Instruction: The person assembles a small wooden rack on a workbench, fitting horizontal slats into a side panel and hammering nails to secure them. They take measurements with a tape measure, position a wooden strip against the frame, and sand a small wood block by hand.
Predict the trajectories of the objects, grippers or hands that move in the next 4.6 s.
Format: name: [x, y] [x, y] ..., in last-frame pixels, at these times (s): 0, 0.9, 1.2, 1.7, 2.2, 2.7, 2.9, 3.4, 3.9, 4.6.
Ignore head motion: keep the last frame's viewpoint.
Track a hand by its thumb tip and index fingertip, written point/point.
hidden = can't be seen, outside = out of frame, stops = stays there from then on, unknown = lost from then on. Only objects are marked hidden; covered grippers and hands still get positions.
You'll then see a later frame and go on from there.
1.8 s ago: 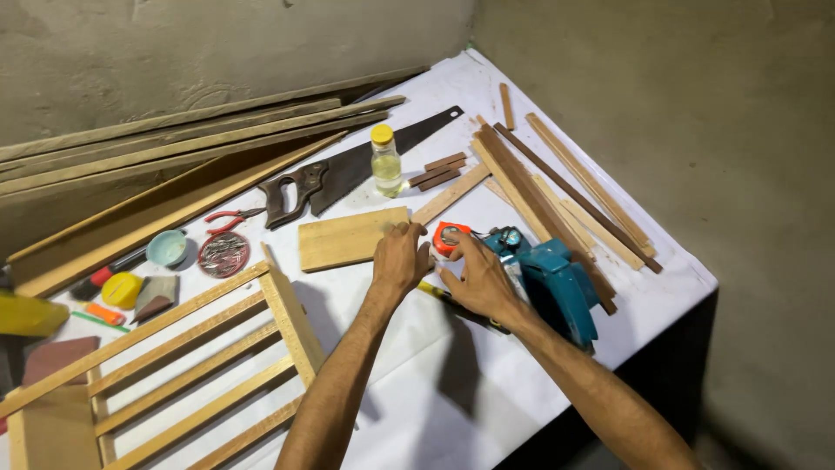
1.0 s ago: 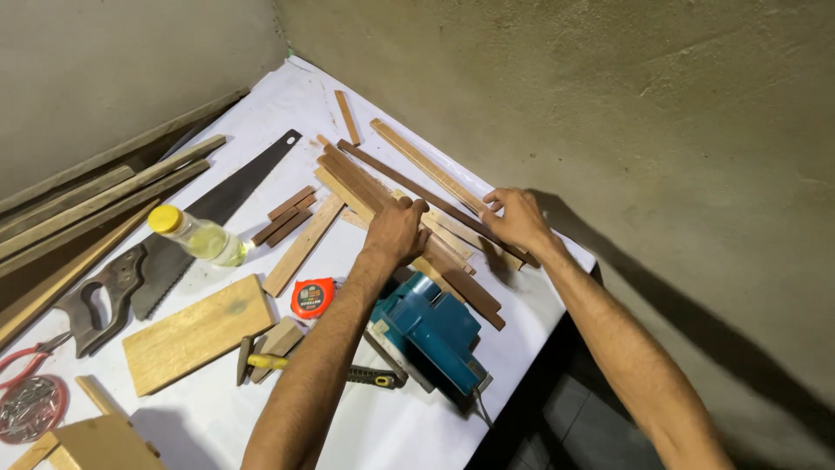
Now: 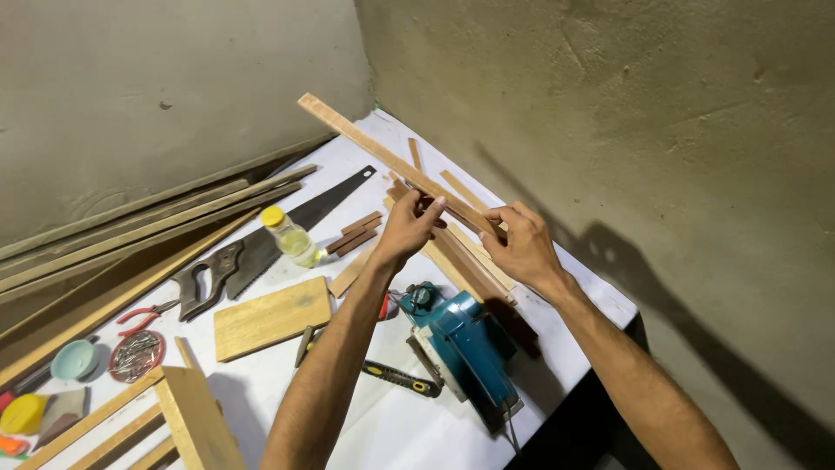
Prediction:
light wooden slat: [402, 167] outside outside outside outside outside outside outside outside outside
orange tape measure: [385, 307] [385, 307] [385, 307] [385, 307] [385, 307] [385, 307] [385, 307] [385, 307] [359, 305] [316, 305]
left hand: [444, 202]/[439, 203] outside outside outside outside [111, 452]/[103, 441] [115, 451]/[105, 438] [126, 438]/[110, 421] [310, 357]/[304, 331] [273, 331]/[269, 317]
right hand: [484, 235]/[487, 216] [162, 384]/[149, 372] [81, 446]/[82, 437] [118, 464]/[102, 445] [127, 431]/[118, 409] [178, 408]/[169, 387] [174, 402]/[169, 386] [186, 397]/[180, 372] [339, 340]/[341, 310] [288, 325]/[310, 294]

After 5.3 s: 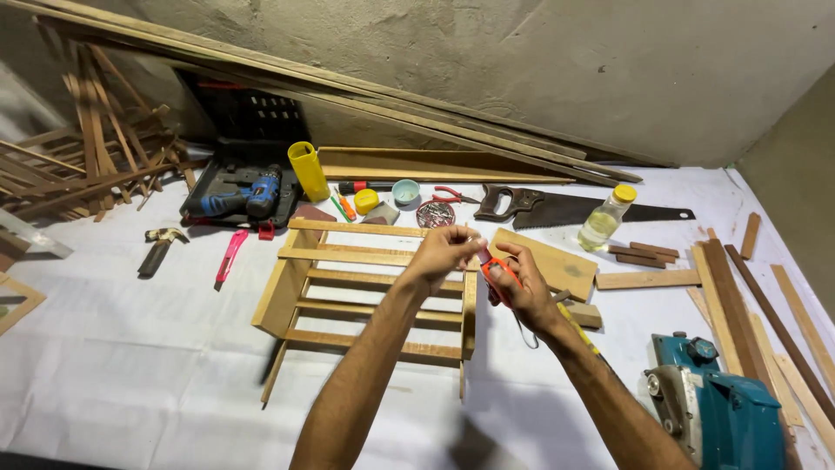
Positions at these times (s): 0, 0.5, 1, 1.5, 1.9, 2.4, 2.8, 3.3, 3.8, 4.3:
orange tape measure: [497, 274] [491, 320] [503, 305] [500, 301] [498, 301] [499, 301] [507, 304] [583, 320] [623, 320] [630, 327]
left hand: [485, 245]/[483, 245] [483, 234]/[479, 234] [468, 258]/[465, 252] [473, 271]/[466, 257] [478, 274]/[469, 259] [479, 272]/[470, 258] [478, 274]/[470, 259] [482, 272]/[473, 252] [573, 315]/[572, 300] [541, 284]/[540, 270]
right hand: [495, 270]/[497, 248] [492, 284]/[475, 311] [504, 270]/[490, 298] [502, 267]/[486, 295] [501, 267]/[485, 295] [502, 266]/[486, 294] [507, 268]/[491, 293] [580, 291]/[576, 308] [603, 330]/[631, 305] [563, 283]/[578, 268]

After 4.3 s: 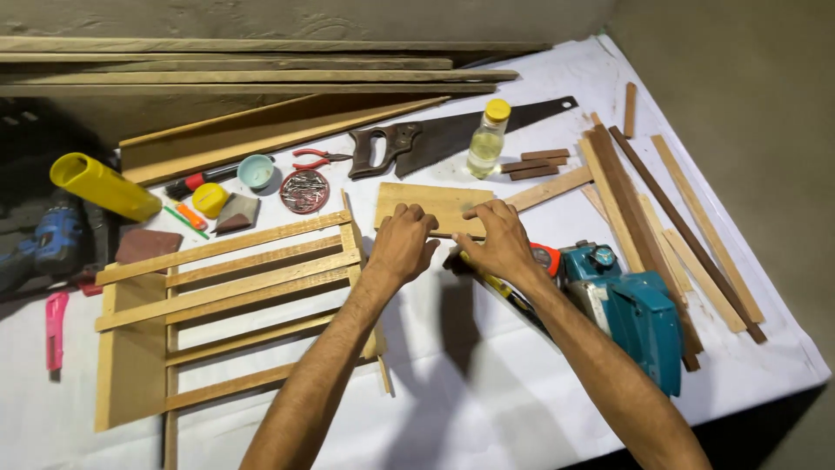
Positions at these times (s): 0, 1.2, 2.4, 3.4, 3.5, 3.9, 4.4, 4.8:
hammer with yellow and black handle: [500, 287] [500, 287] [500, 287] [500, 287] [500, 287] [492, 270] [443, 240] [434, 250]
small metal nail: hidden hidden [279, 152] [431, 204] [438, 214] [354, 228] [315, 250] [327, 255]
left hand: [435, 246]/[430, 229] [263, 205]/[259, 192] [254, 191]/[254, 177] [438, 202]/[439, 200] [440, 213]/[442, 207] [361, 228]/[363, 224] [325, 248]/[324, 246] [335, 252]/[334, 248]
right hand: [458, 239]/[469, 215] [319, 187]/[322, 186] [298, 158]/[299, 158] [473, 220]/[481, 210] [479, 256]/[490, 241] [493, 282]/[490, 268] [426, 245]/[420, 249] [414, 257]/[409, 263]

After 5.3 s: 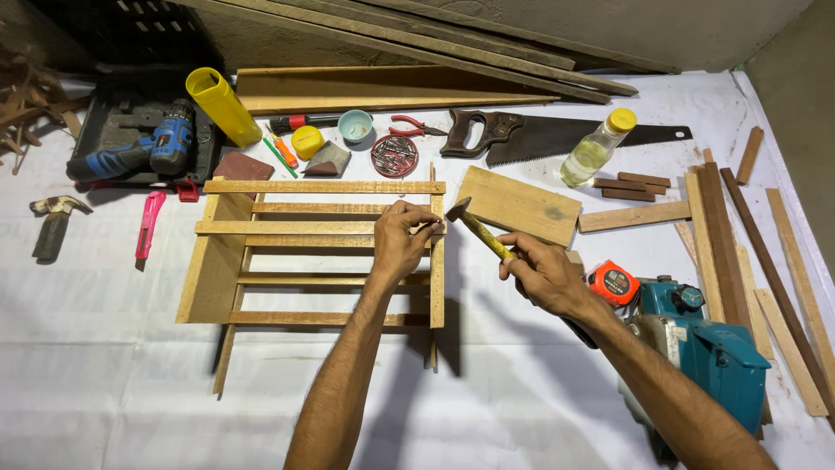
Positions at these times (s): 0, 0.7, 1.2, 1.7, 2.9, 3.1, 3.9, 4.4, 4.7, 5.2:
hammer with yellow and black handle: [511, 258] [499, 260] [495, 259] [493, 257] [522, 230] [514, 219] [512, 206] [509, 209] [496, 211] [494, 207]
left hand: [437, 227]/[437, 221] [439, 230]/[437, 222] [422, 230]/[419, 208] [422, 230]/[420, 211] [415, 194]/[412, 176] [426, 197]/[426, 176] [430, 197]/[431, 183] [431, 198]/[431, 187] stops
right hand: [510, 258]/[497, 246] [493, 266]/[469, 232] [491, 266]/[466, 231] [491, 265]/[469, 229] [492, 214]/[495, 229] [484, 198]/[485, 210] [494, 191]/[493, 176] [493, 203]/[486, 167] [485, 212]/[471, 174] [480, 210]/[471, 168]

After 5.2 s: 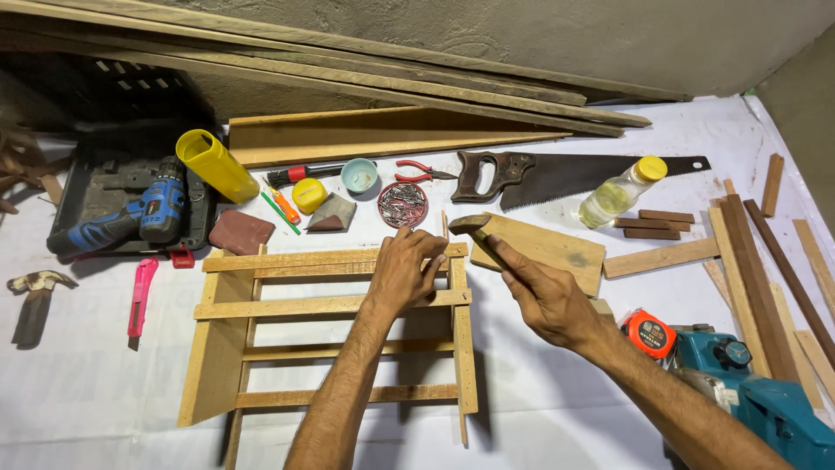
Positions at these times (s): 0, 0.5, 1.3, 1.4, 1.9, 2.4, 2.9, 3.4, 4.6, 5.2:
hammer with yellow and black handle: [519, 274] [510, 278] [577, 354] [577, 357] [583, 366] stops
left hand: [445, 258]/[444, 246] [443, 258]/[444, 244] [527, 308]/[530, 294] [541, 322]/[542, 308] [527, 323]/[526, 305] [281, 308]/[270, 290] [205, 282]/[200, 253] [221, 276]/[224, 255] [339, 288]/[334, 266] [609, 350]/[610, 343]
right hand: [505, 278]/[493, 235] [505, 285]/[487, 244] [568, 355]/[571, 338] [574, 359]/[574, 341] [568, 348]/[572, 326] [354, 326]/[353, 299] [252, 278]/[253, 257] [265, 273]/[259, 261] [397, 295]/[402, 267] [643, 362]/[659, 333]

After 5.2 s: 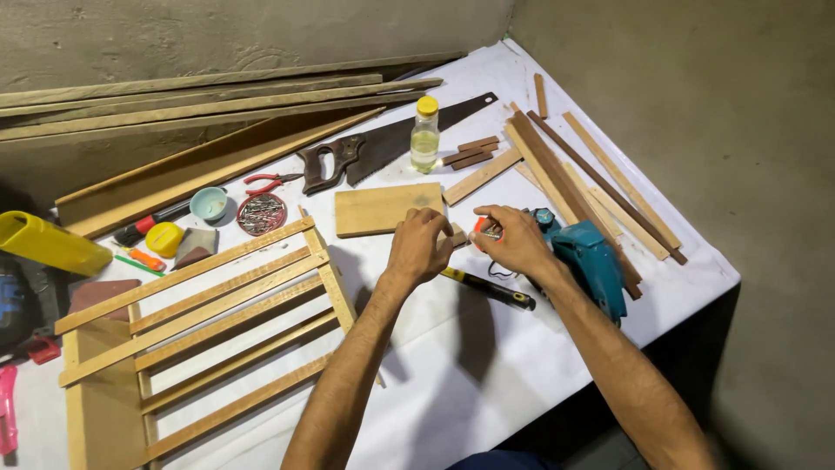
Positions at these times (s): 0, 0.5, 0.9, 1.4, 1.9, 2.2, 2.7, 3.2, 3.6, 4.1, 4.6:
orange tape measure: [485, 230] [477, 244] [463, 242] [474, 221] [474, 221] [474, 221] [474, 221] [474, 221] [474, 221] hidden hidden
left hand: [449, 239]/[448, 234] [448, 259]/[448, 247] [433, 257]/[428, 244] [307, 229]/[300, 215] [225, 224]/[212, 209] [220, 224]/[208, 207] [213, 226]/[204, 206] [220, 226]/[214, 214] [223, 226]/[220, 216] [216, 217]/[212, 205] [269, 201]/[266, 189]
right hand: [473, 235]/[477, 212] [483, 262]/[466, 226] [461, 259]/[455, 221] [351, 225]/[348, 205] [276, 215]/[278, 211] [268, 221]/[275, 218] [269, 204]/[273, 206] [272, 216]/[288, 215] [281, 224]/[289, 222] [264, 191]/[266, 188] [281, 183]/[281, 172]

